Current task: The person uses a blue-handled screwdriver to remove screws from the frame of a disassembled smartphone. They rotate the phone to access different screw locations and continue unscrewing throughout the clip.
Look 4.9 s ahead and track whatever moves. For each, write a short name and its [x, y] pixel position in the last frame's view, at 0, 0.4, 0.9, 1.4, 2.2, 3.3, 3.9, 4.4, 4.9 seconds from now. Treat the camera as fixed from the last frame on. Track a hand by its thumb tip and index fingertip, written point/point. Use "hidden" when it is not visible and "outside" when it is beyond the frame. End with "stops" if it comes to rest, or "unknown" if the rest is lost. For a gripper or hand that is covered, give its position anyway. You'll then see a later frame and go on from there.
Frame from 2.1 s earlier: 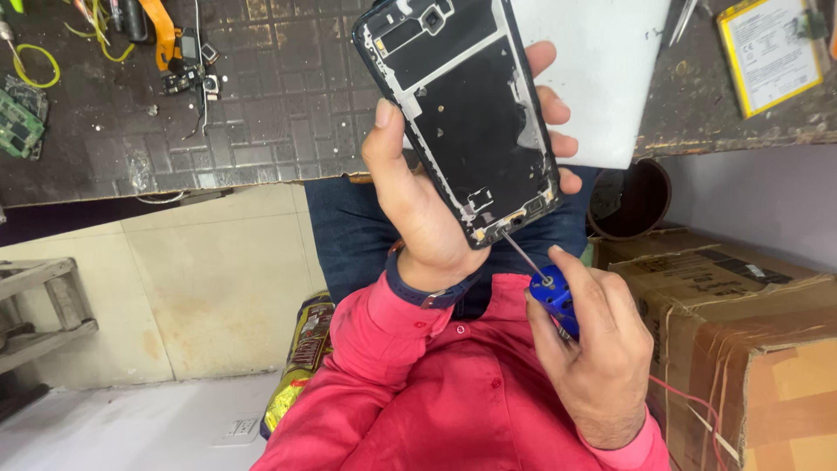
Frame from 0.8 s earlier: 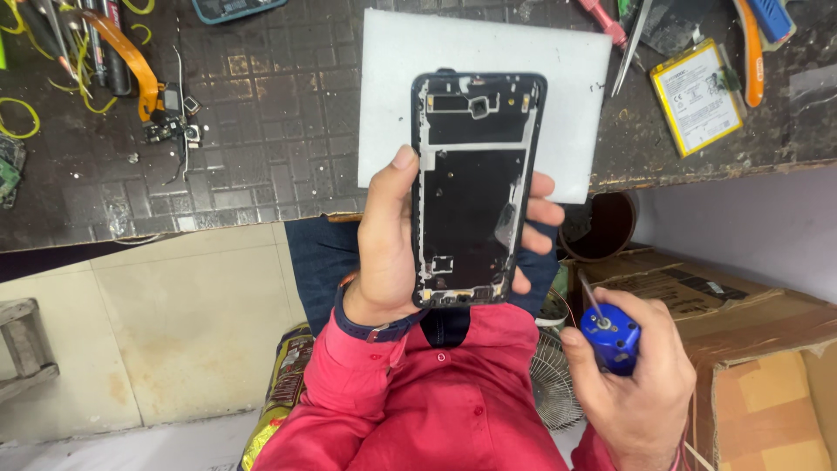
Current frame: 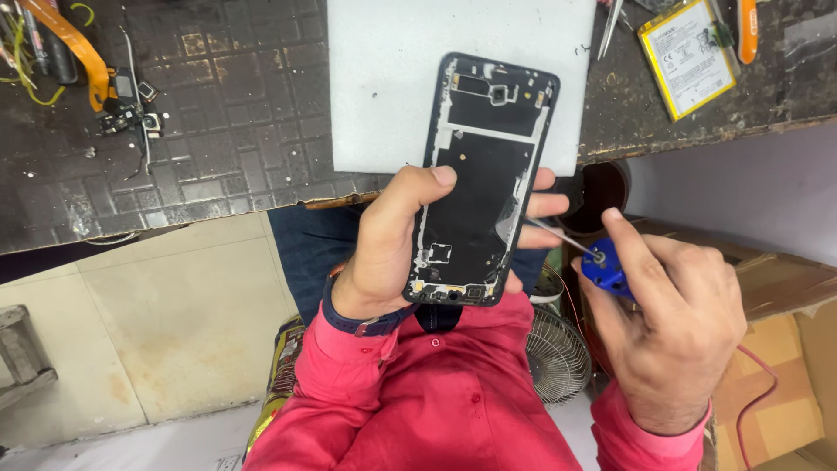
black smartphone frame: [480, 181] [475, 174] [472, 173] [465, 168] [459, 169] [452, 188] [451, 185] [449, 164] [453, 166]
blue-handled electric screwdriver: [609, 268] [595, 263] [586, 269] [579, 271] [571, 282] [565, 287] [568, 286] [610, 294] [622, 295]
left hand: [443, 165]/[535, 160] [433, 147]/[527, 156] [426, 139]/[526, 155] [419, 131]/[527, 158] [411, 129]/[521, 155] [418, 141]/[521, 165] [409, 133]/[520, 151] [387, 118]/[524, 119] [381, 122]/[518, 115]
right hand: [583, 270]/[613, 218] [580, 272]/[594, 212] [568, 283]/[578, 218] [567, 284]/[578, 225] [562, 297]/[562, 235] [554, 295]/[554, 239] [554, 301]/[559, 239] [573, 289]/[607, 240] [581, 287]/[620, 246]

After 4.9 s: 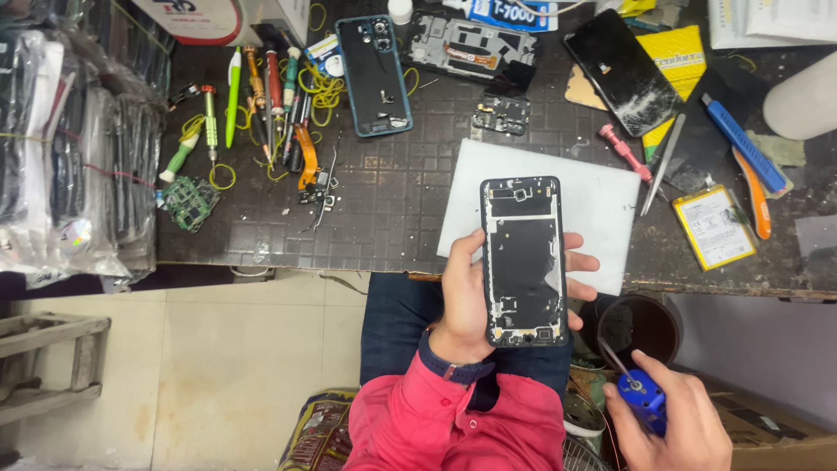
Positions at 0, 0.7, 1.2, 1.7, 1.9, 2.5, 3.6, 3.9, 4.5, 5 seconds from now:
black smartphone frame: [524, 262] [513, 255] [517, 246] [523, 268] [525, 268] [520, 270] [516, 269] [521, 271] [512, 268] [510, 268]
blue-handled electric screwdriver: [642, 398] [650, 402] [621, 419] [552, 412] [548, 406] [547, 402] [544, 400] [545, 400] [540, 395] [538, 395]
left hand: [481, 224]/[574, 239] [473, 240]/[553, 218] [461, 242]/[546, 213] [450, 259]/[554, 254] [451, 265]/[556, 258] [449, 282]/[550, 259] [447, 280]/[547, 256] [452, 284]/[550, 260] [440, 283]/[541, 258] [440, 278]/[538, 256]
right hand: [607, 386]/[642, 354] [615, 388]/[649, 358] [586, 407]/[622, 383] [520, 407]/[557, 378] [517, 402]/[553, 374] [516, 397]/[550, 372] [514, 400]/[551, 370] [515, 400]/[552, 371] [511, 398]/[546, 368] [509, 396]/[544, 367]

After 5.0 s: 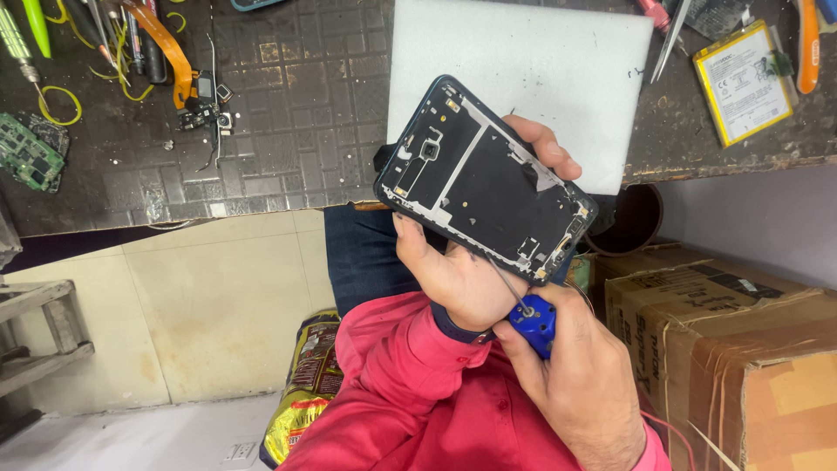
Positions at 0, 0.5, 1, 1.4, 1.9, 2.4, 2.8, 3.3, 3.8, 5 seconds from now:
left hand: [390, 209]/[524, 157] [386, 205]/[519, 153] [386, 209]/[517, 155] [390, 237]/[513, 158] [397, 235]/[522, 157] [396, 238]/[524, 159] [399, 233]/[524, 158] [387, 232]/[513, 158] [382, 230]/[513, 157] [374, 229]/[507, 162]

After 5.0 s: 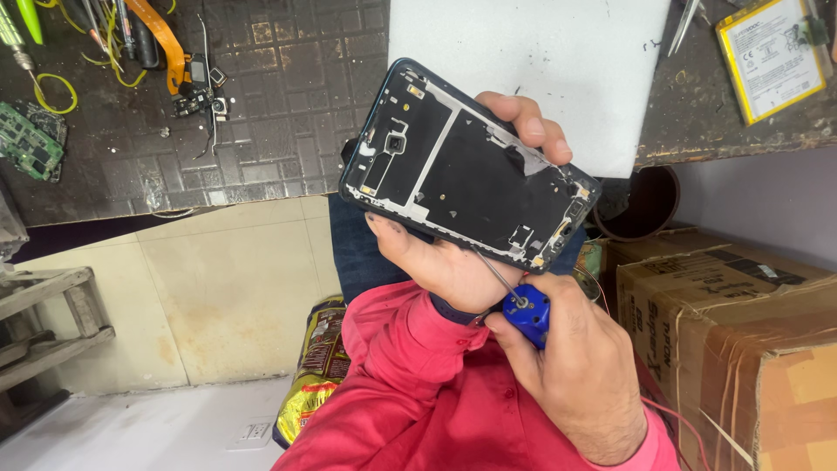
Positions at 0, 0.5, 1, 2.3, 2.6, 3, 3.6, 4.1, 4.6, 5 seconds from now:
black smartphone frame: [467, 165] [443, 157] [439, 157] [438, 152] [434, 152] [414, 150] [388, 150] [382, 146] [379, 146] [378, 137]
blue-handled electric screwdriver: [527, 314] [532, 319] [531, 316] [525, 315] [521, 318] [518, 319] [507, 313] [511, 318] [513, 322] [552, 318]
left hand: [365, 217]/[506, 144] [337, 205]/[475, 130] [337, 207]/[473, 136] [340, 200]/[475, 130] [333, 205]/[466, 126] [312, 206]/[444, 126] [291, 211]/[419, 124] [283, 201]/[410, 121] [277, 203]/[408, 120] [282, 174]/[414, 101]
right hand: [489, 320]/[533, 279] [497, 322]/[539, 286] [497, 321]/[535, 285] [490, 322]/[525, 284] [488, 321]/[525, 284] [484, 323]/[520, 288] [475, 318]/[507, 279] [480, 324]/[513, 284] [482, 329]/[514, 290] [513, 317]/[549, 279]

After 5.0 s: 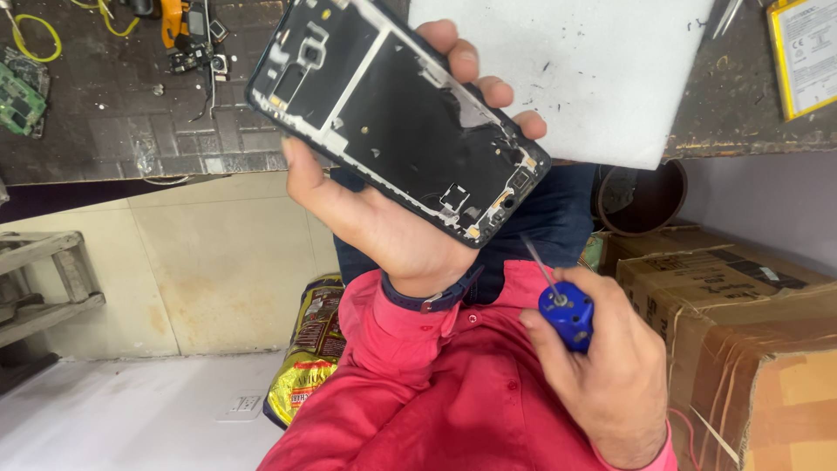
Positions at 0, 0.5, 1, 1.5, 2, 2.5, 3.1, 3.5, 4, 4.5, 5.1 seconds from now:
black smartphone frame: [396, 107] [444, 104] [457, 98] [466, 101] [469, 103] [471, 103] [469, 102] [466, 101] [467, 100] [465, 101] [460, 106]
blue-handled electric screwdriver: [566, 313] [567, 287] [571, 291] [571, 290] [571, 292] [576, 292] [580, 291] [575, 290] [573, 289] [570, 289] [581, 283]
left hand: [289, 143]/[439, 68] [342, 83]/[496, 56] [369, 57]/[520, 44] [378, 51]/[529, 47] [382, 52]/[530, 52] [383, 52]/[529, 56] [380, 54]/[528, 55] [378, 55]/[526, 51] [378, 54]/[523, 52] [373, 53]/[520, 49] [368, 57]/[523, 52]
right hand: [524, 310]/[565, 272] [529, 284]/[567, 235] [536, 290]/[568, 242] [538, 291]/[563, 242] [537, 292]/[564, 243] [541, 291]/[569, 241] [549, 293]/[574, 239] [544, 292]/[570, 240] [541, 290]/[569, 238] [537, 289]/[565, 239] [544, 280]/[578, 233]

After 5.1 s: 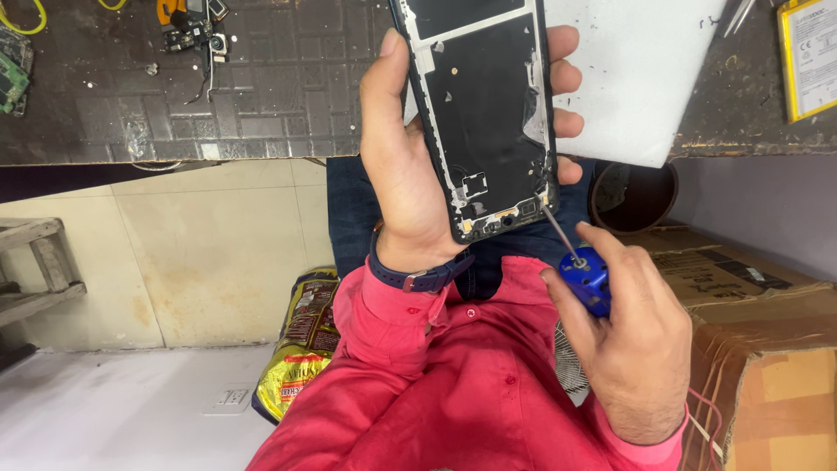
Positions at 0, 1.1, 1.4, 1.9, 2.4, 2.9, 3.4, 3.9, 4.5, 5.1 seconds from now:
black smartphone frame: [473, 96] [476, 95] [476, 93] [464, 87] [470, 92] [468, 91] [448, 76] [526, 34] [561, 31] [542, 58]
blue-handled electric screwdriver: [586, 277] [584, 278] [582, 278] [585, 279] [583, 275] [578, 278] [612, 297] [653, 296] stops
left hand: [383, 41]/[540, 42] [386, 40]/[540, 50] [385, 40]/[541, 40] [371, 37]/[524, 40] [379, 40]/[530, 43] [377, 40]/[526, 43] [345, 29]/[495, 5] [446, 57]/[500, 0] [517, 42]/[539, 24] [501, 147]/[490, 78]
right hand: [549, 274]/[585, 227] [546, 276]/[581, 227] [544, 275]/[580, 229] [547, 273]/[582, 228] [546, 271]/[583, 226] [543, 275]/[575, 230] [562, 280]/[612, 247] [600, 276]/[658, 248] stops

